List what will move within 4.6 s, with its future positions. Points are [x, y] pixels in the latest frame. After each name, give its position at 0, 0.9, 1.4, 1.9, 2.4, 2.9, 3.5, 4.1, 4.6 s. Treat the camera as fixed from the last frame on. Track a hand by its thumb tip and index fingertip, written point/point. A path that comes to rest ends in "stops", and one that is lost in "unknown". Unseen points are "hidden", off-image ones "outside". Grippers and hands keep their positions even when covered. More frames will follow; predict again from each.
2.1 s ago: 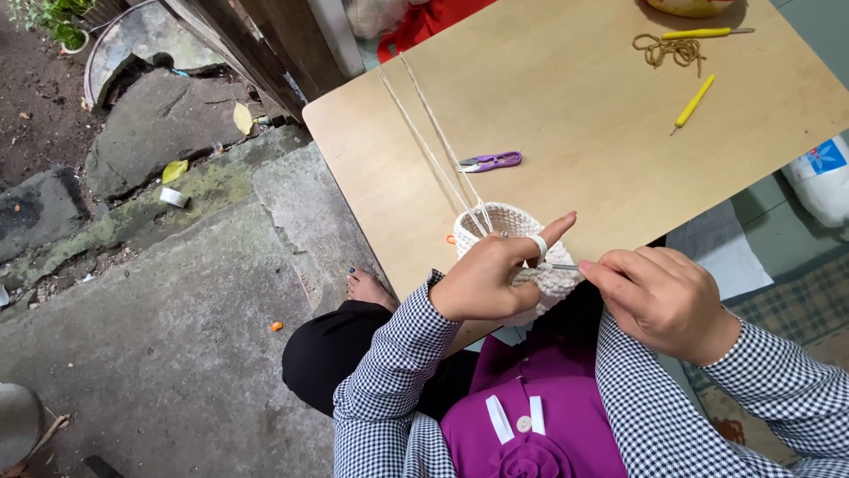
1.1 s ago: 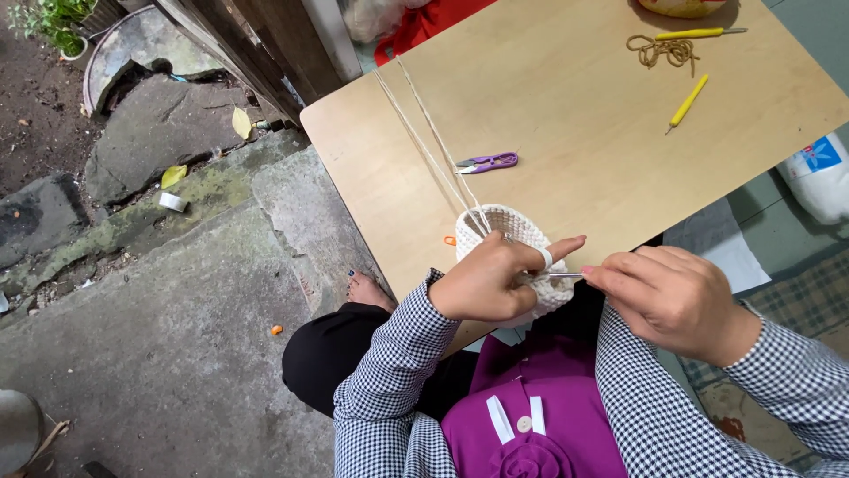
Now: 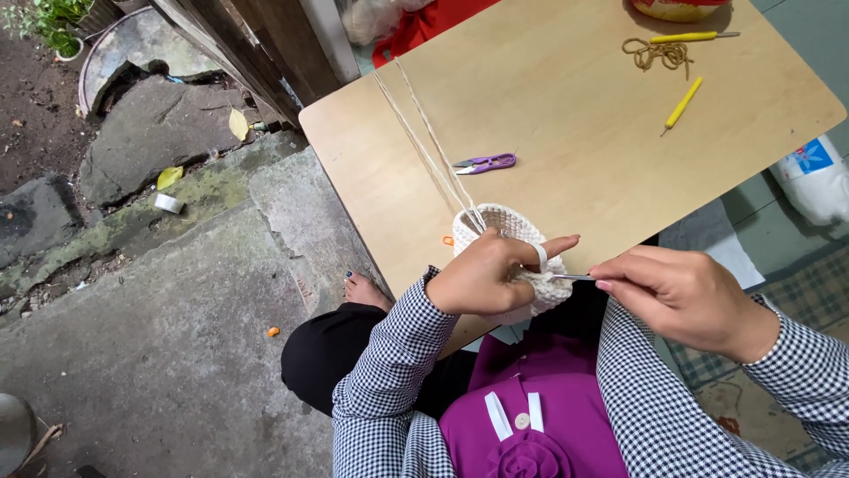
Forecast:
white crocheted basket: [512, 262] [516, 251] [501, 241] [504, 243] [506, 246] [490, 244] [509, 248] [529, 258] [529, 267]
pink-handled metal crochet hook: [597, 279] [576, 262] [572, 258] [566, 257] [574, 266] [566, 268] [559, 264] [577, 242] [596, 246]
left hand: [517, 288]/[526, 281] [533, 271]/[526, 263] [541, 265]/[562, 226] [536, 268]/[527, 258] [529, 272]/[558, 233] [503, 259]/[544, 215] [551, 267]/[552, 223] [555, 257]/[538, 245] [550, 260]/[530, 252]
right hand: [606, 288]/[590, 276] [595, 272]/[565, 253] [601, 268]/[561, 253] [563, 260]/[562, 249] [594, 274]/[573, 264] [588, 275]/[567, 265] [565, 263]/[554, 236] [576, 244]/[563, 220] [606, 248]/[593, 239]

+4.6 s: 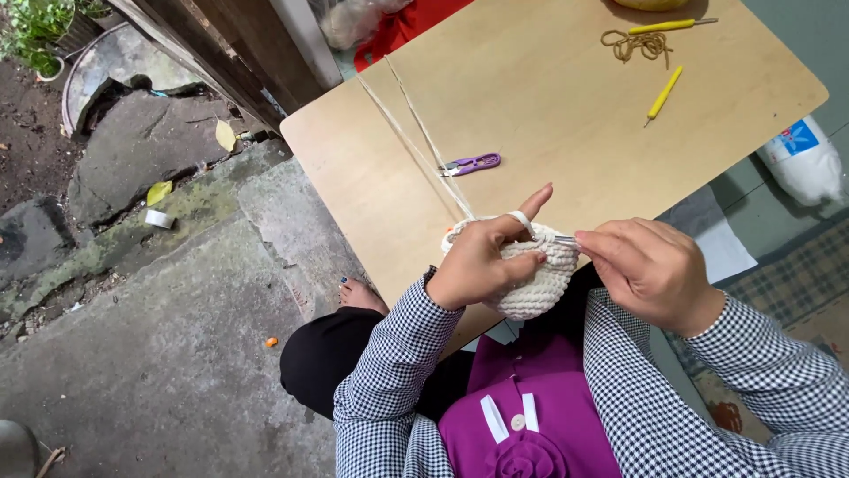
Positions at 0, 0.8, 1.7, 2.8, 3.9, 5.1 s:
white crocheted basket: [517, 267] [517, 266] [512, 271] [505, 259] [502, 243] [519, 272]
pink-handled metal crochet hook: [582, 243] [593, 267] [594, 268] [584, 259] [575, 253] [584, 254]
left hand: [538, 259]/[517, 252] [542, 266]/[569, 228] [531, 282]/[553, 271] [527, 268]/[552, 223] [523, 261]/[523, 251] [529, 279]/[522, 269]
right hand: [593, 244]/[579, 236] [597, 272]/[582, 269] [603, 276]/[590, 265] [602, 263]/[556, 257] [586, 261]/[562, 251] [602, 257]/[577, 251]

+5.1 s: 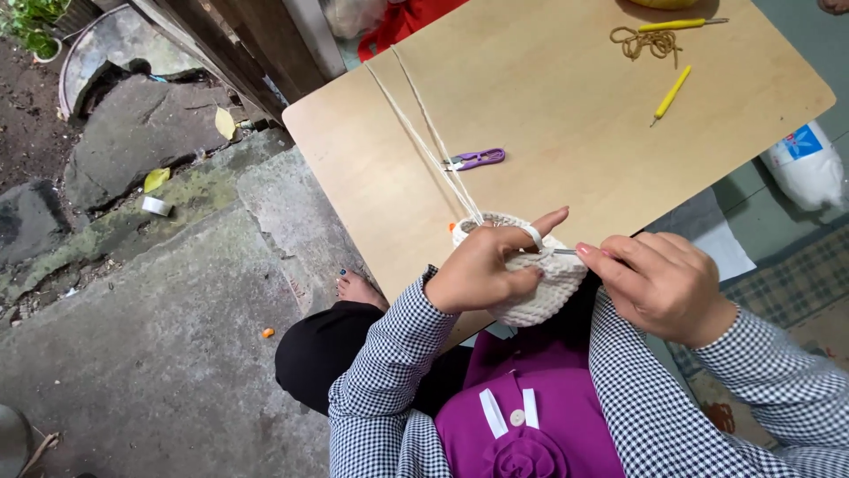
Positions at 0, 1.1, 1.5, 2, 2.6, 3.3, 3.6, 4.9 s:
white crocheted basket: [521, 268] [516, 258] [499, 237] [493, 228] [509, 232] [515, 250] [515, 260] [508, 265]
pink-handled metal crochet hook: [588, 252] [571, 257] [574, 251] [550, 251] [574, 262] [566, 250] [583, 257] [589, 265]
left hand: [532, 276]/[525, 265] [531, 271]/[535, 256] [536, 263]/[534, 254] [536, 256]/[532, 248] [526, 259]/[527, 261] [531, 275]/[537, 255] [515, 281]/[503, 264] [506, 287]/[567, 255]
right hand: [606, 255]/[581, 249] [591, 261]/[555, 252] [590, 262]/[554, 248] [552, 255]/[563, 240] [571, 262]/[547, 237] [571, 255]/[555, 242] [588, 262]/[580, 251] [609, 263]/[581, 262]

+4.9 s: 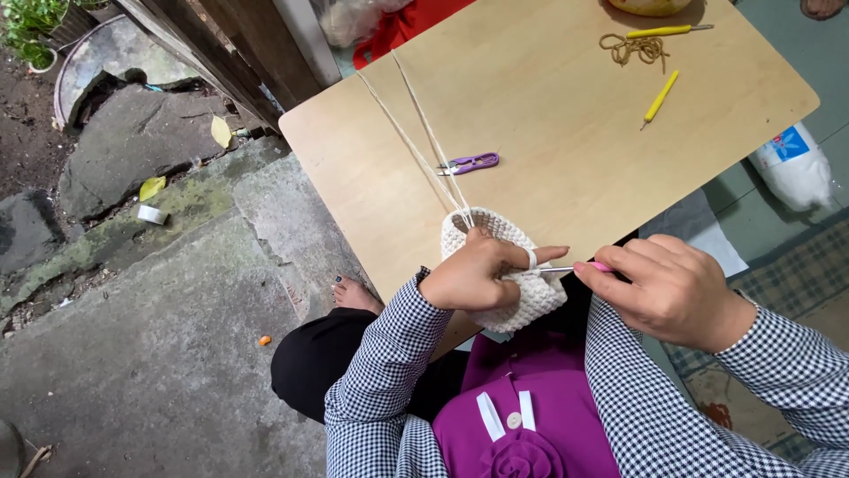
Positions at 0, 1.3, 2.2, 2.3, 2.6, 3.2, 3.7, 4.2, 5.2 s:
white crocheted basket: [504, 270] [506, 266] [510, 274] [510, 274] [509, 274] [514, 272] [516, 260] [494, 244] [514, 248]
pink-handled metal crochet hook: [584, 268] [577, 275] [575, 272] [576, 272] [580, 270] [594, 283] [575, 267] [569, 259] [573, 278]
left hand: [503, 291]/[563, 259] [504, 289]/[497, 277] [510, 300]/[569, 267] [508, 299]/[527, 296] [508, 298]/[552, 288] [517, 298]/[559, 286] [523, 278]/[526, 270] [524, 267]/[542, 227] [523, 276]/[525, 265]
right hand: [603, 267]/[577, 266] [582, 275]/[567, 272] [587, 278]/[568, 269] [590, 277]/[570, 269] [599, 272]/[571, 267] [600, 286]/[579, 284] [580, 269]/[548, 259] [585, 272]/[547, 254] [575, 281]/[550, 255]

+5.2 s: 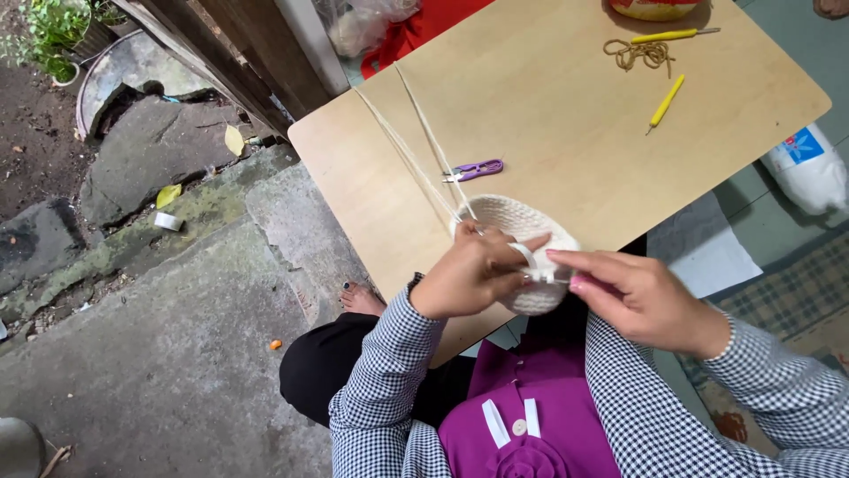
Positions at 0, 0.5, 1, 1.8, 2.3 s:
white crocheted basket: [517, 254] [509, 247] [515, 282] [515, 280] [507, 261]
pink-handled metal crochet hook: [576, 283] [551, 265] [583, 265] [572, 270] [572, 268]
left hand: [526, 281]/[528, 271] [541, 274]/[549, 229] [525, 292]/[509, 280] [540, 298]/[542, 284] [527, 272]/[541, 230]
right hand: [578, 287]/[553, 260] [556, 275]/[537, 258] [591, 270]/[579, 259] [576, 278]/[549, 260] [610, 275]/[559, 265]

